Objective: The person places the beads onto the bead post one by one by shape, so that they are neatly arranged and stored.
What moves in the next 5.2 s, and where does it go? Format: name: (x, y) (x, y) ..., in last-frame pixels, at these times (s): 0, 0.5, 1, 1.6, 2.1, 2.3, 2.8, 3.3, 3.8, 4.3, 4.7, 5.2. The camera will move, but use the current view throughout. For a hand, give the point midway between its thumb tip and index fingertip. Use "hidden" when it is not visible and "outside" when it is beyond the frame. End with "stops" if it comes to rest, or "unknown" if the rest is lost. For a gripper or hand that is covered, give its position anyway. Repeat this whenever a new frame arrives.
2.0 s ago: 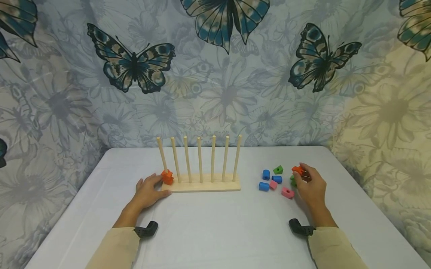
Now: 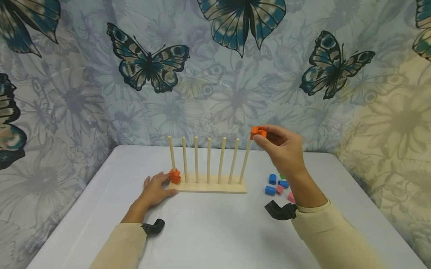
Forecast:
orange star bead: (259, 133) (218, 121) (188, 120) (173, 126) (170, 131) (170, 132) (170, 136) (171, 141) (172, 150) (173, 161) (173, 165) (174, 167)
right hand: (263, 134) (219, 122) (189, 120) (175, 125) (172, 130) (171, 132) (172, 135) (175, 139) (176, 150) (177, 161) (178, 165) (185, 164)

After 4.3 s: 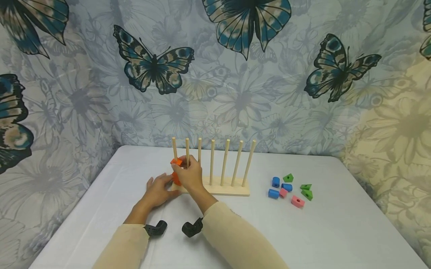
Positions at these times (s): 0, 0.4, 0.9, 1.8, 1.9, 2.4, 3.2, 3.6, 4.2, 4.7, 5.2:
right hand: (181, 162) (182, 166) (188, 165) (220, 168) (229, 167) (265, 162) (322, 165) (331, 174) (322, 186) (316, 191) (310, 193)

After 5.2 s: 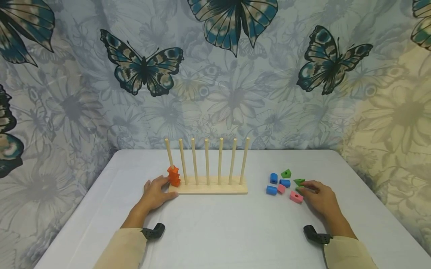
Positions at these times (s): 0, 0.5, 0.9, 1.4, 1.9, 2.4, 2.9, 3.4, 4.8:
green triangular bead: (301, 190) (306, 181) (307, 175) (302, 160) (278, 142) (236, 127) (204, 127) (194, 133) (192, 145)
right hand: (308, 188) (314, 179) (314, 172) (309, 160) (286, 141) (244, 127) (210, 125) (199, 132) (198, 143)

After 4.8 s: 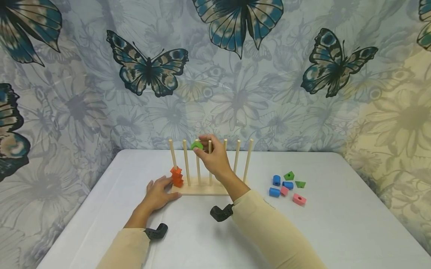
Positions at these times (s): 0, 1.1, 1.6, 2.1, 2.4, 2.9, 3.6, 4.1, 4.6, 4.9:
green triangular bead: (197, 146) (199, 169) (200, 177) (200, 184) stops
right hand: (202, 144) (203, 169) (206, 178) (208, 181) (212, 175) (227, 167) (292, 157) (322, 153) (318, 165) (312, 173)

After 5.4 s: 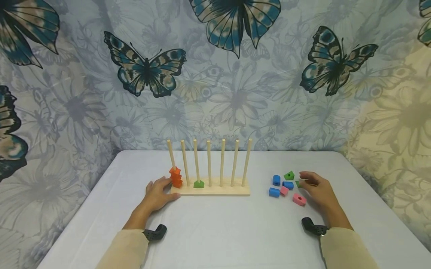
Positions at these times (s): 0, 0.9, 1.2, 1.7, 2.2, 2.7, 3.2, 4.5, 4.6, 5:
green triangular bead: (299, 184) (301, 182) (305, 181) (307, 178) (309, 163) (302, 145) (265, 130) (196, 136) (196, 137) (195, 142)
right hand: (307, 178) (310, 179) (313, 181) (313, 177) (315, 162) (307, 145) (270, 130) (199, 135) (199, 136) (199, 141)

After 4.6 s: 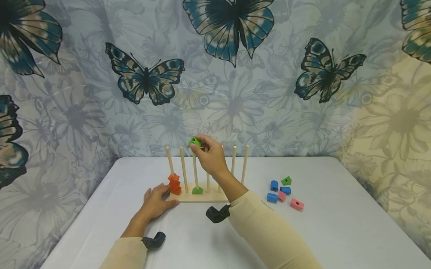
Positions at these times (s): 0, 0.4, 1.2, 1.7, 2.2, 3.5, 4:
green triangular bead: (195, 143) (194, 148) (195, 152) (195, 164) (196, 175) (197, 186) (197, 186)
right hand: (198, 142) (197, 147) (198, 152) (199, 163) (200, 175) (214, 177) (230, 173)

